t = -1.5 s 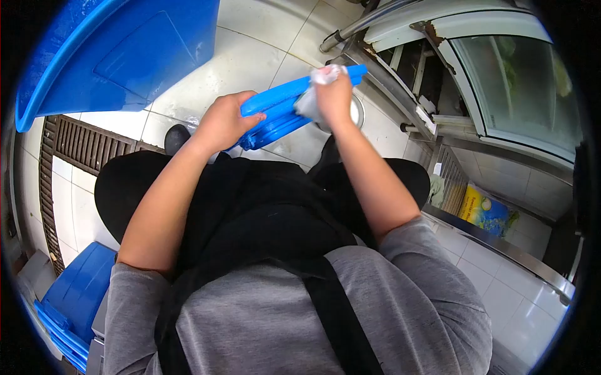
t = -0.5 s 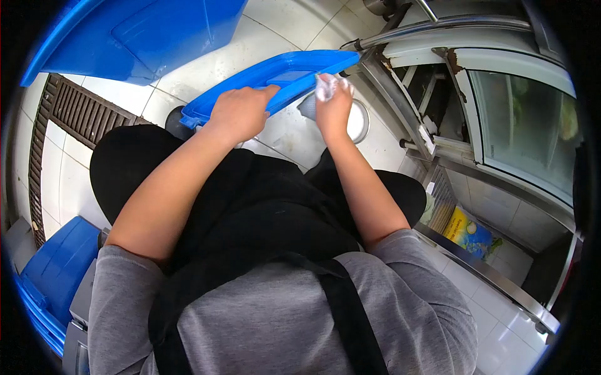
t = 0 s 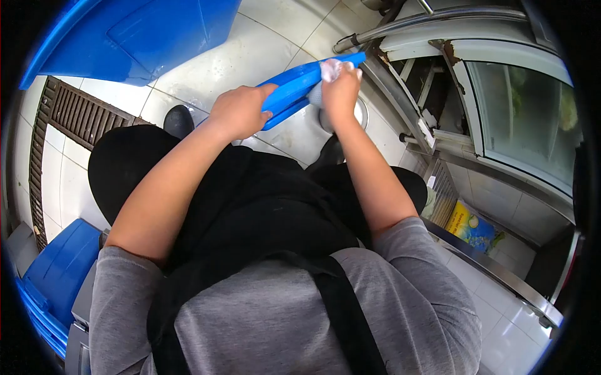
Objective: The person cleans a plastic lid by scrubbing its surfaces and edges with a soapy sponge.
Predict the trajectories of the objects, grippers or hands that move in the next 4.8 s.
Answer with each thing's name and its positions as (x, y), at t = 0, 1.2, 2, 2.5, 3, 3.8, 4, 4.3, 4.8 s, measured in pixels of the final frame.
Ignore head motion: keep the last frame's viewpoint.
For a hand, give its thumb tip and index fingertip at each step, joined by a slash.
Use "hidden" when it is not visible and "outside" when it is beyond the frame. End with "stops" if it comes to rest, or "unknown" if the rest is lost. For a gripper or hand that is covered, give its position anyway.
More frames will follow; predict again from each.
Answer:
soapy gray-green sponge: (327, 81) (322, 88) (300, 98) (306, 94) (325, 93) (319, 91) (313, 94) (307, 97) (313, 101)
right hand: (320, 66)/(324, 63) (316, 71)/(317, 70) (290, 84)/(293, 80) (296, 81)/(300, 78) (323, 83)/(318, 71) (314, 77)/(314, 74) (305, 85)/(305, 80) (297, 84)/(305, 85) (310, 86)/(312, 85)

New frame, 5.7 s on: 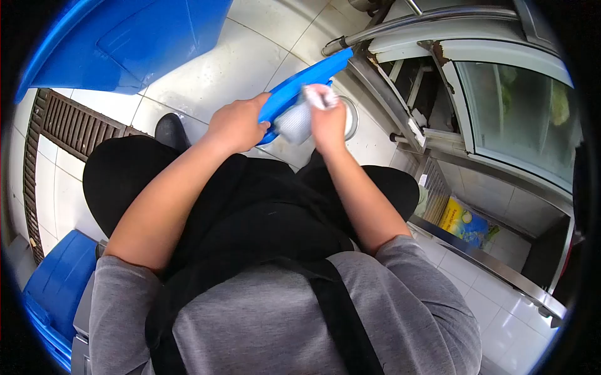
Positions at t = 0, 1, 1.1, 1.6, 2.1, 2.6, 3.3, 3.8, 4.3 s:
blue plastic lid: (285, 99) (280, 102) (282, 102) (277, 102) (272, 98) (292, 93) (279, 89) (284, 95) (276, 104)
soapy gray-green sponge: (305, 112) (318, 93) (332, 87) (330, 84) (314, 87) (359, 110) (323, 84) (348, 86) (339, 92)
left hand: (264, 123)/(268, 99) (261, 130)/(269, 103) (263, 130)/(271, 102) (246, 127)/(251, 105) (263, 98)/(257, 77) (279, 92)/(274, 70) (285, 88)/(267, 76) (284, 97)/(269, 85) (280, 104)/(266, 90)
right hand: (302, 89)/(304, 89) (318, 75)/(324, 79) (331, 66)/(336, 70) (326, 65)/(332, 63) (318, 64)/(324, 63) (373, 99)/(361, 96) (316, 84)/(317, 74) (346, 85)/(345, 73) (330, 87)/(331, 82)

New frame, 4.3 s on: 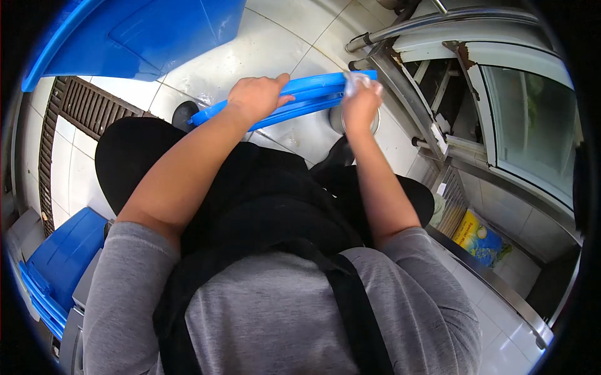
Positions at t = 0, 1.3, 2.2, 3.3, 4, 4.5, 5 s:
soapy gray-green sponge: (357, 89) (365, 80) (326, 82) (350, 80) (330, 85) (347, 79) (355, 77)
right hand: (348, 84)/(350, 78) (386, 65)/(368, 55) (311, 94)/(324, 88) (341, 75)/(347, 63) (323, 85)/(319, 75) (334, 78)/(331, 71) (346, 74)/(346, 69)

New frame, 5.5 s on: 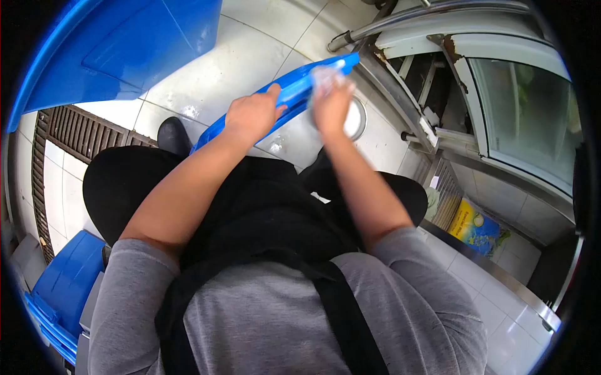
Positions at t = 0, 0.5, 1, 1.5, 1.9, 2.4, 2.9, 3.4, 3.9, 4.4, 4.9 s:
blue plastic lid: (279, 98) (281, 96) (278, 102) (285, 104) (285, 105) (278, 109) (279, 105) (281, 106) (274, 103) (265, 97) (269, 98)
soapy gray-green sponge: (328, 83) (301, 112) (296, 106) (330, 79) (293, 100) (312, 84) (289, 105) (344, 70) (349, 76) (339, 77) (339, 75)
left hand: (284, 105)/(272, 91) (278, 103)/(266, 90) (276, 115)/(266, 95) (272, 118)/(262, 94) (268, 114)/(266, 92) (269, 115)/(266, 95) (270, 115)/(268, 95) (266, 117)/(265, 98) (252, 112)/(253, 88) (289, 86)/(275, 74) (287, 87)/(270, 77)
right hand: (319, 79)/(318, 72) (297, 111)/(293, 99) (295, 103)/(286, 95) (317, 79)/(313, 71) (284, 101)/(279, 97) (305, 86)/(297, 80) (281, 110)/(273, 103) (333, 69)/(329, 63) (344, 70)/(342, 59) (331, 73)/(328, 64) (332, 71)/(328, 68)

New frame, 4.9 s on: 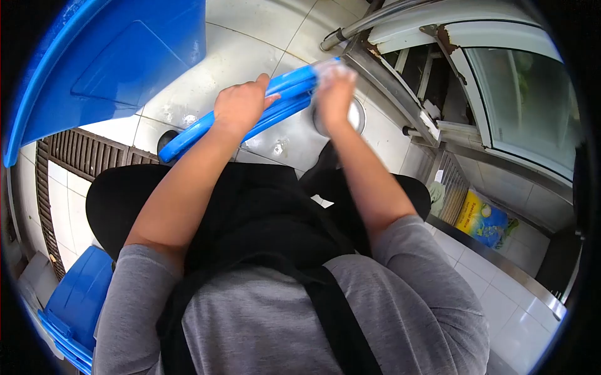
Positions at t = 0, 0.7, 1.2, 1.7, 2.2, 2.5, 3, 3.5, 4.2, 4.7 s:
soapy gray-green sponge: (331, 77) (345, 80) (308, 89) (338, 73) (289, 92) (323, 80) (321, 80) (306, 86) (326, 83) (336, 81)
right hand: (323, 74)/(319, 70) (336, 79)/(335, 67) (300, 90)/(295, 78) (331, 71)/(327, 62) (282, 94)/(274, 87) (319, 78)/(317, 69) (318, 79)/(312, 68) (300, 86)/(292, 78) (321, 83)/(316, 74) (338, 77)/(335, 66)

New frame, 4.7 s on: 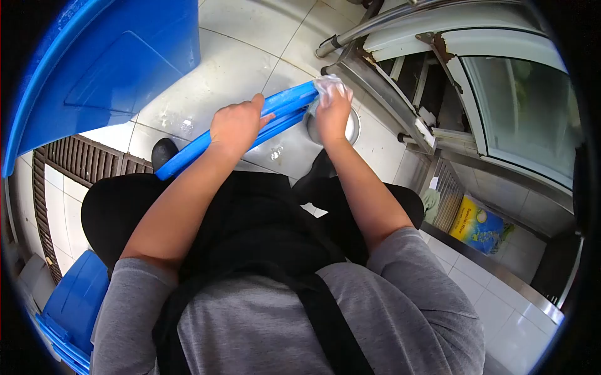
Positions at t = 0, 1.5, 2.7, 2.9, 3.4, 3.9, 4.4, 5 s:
blue plastic lid: (252, 123) (246, 119) (264, 129) (274, 145) (252, 168) (216, 134) (216, 127) (219, 123)
soapy gray-green sponge: (329, 91) (291, 105) (387, 124) (397, 157) (338, 160) (318, 95) (294, 82) (261, 94)
left hand: (269, 115)/(252, 106) (267, 111)/(251, 100) (259, 131)/(237, 117) (263, 142)/(241, 124) (280, 172)/(280, 140) (266, 125)/(248, 99) (263, 101)/(245, 86) (263, 104)/(247, 90)
right hand: (331, 87)/(328, 76) (297, 101)/(292, 87) (382, 110)/(376, 91) (378, 160)/(383, 132) (312, 159)/(321, 120) (311, 73)/(321, 61) (274, 68)/(272, 56) (248, 105)/(237, 97)

